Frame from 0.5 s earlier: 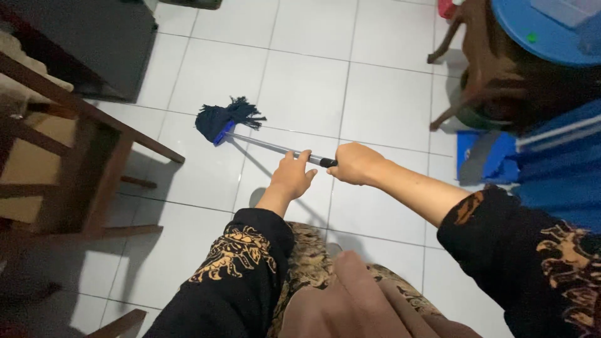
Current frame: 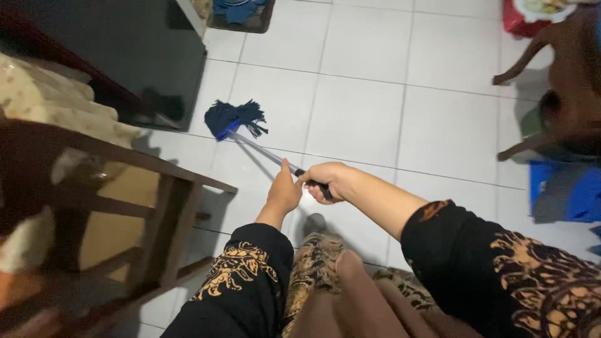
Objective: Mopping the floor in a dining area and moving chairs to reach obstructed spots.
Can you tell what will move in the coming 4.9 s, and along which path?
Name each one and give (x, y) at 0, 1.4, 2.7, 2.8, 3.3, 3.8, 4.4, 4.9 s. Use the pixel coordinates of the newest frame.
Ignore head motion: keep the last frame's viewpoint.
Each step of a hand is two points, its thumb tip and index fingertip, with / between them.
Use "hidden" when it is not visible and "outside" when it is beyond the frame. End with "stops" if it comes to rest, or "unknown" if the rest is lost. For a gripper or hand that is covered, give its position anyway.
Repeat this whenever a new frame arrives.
string mop with dark blue head and silver handle: (255, 147) (380, 206) (225, 107) (221, 119) (246, 149) (345, 169) (423, 240) (364, 179)
left hand: (300, 183)/(283, 159) (455, 296)/(456, 273) (257, 181)/(249, 151) (262, 182)/(253, 152) (322, 189)/(318, 184) (382, 222)/(363, 186) (468, 325)/(464, 310) (399, 234)/(397, 222)
right hand: (299, 181)/(309, 184) (507, 316)/outside (278, 142)/(288, 149) (280, 150)/(288, 156) (310, 185)/(323, 192) (411, 246)/(421, 259) outside (420, 251)/(433, 273)

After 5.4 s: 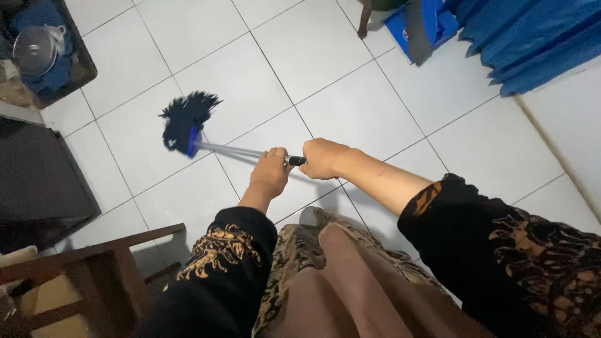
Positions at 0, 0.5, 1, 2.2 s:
string mop with dark blue head and silver handle: (225, 150) (272, 164) (386, 199) (305, 209)
left hand: (291, 167)/(285, 160) (353, 176)/(343, 169) (504, 228)/(477, 220) (377, 219)/(366, 212)
right hand: (303, 170)/(318, 169) (377, 178)/(392, 181) (557, 235)/(555, 227) (397, 226)/(414, 225)

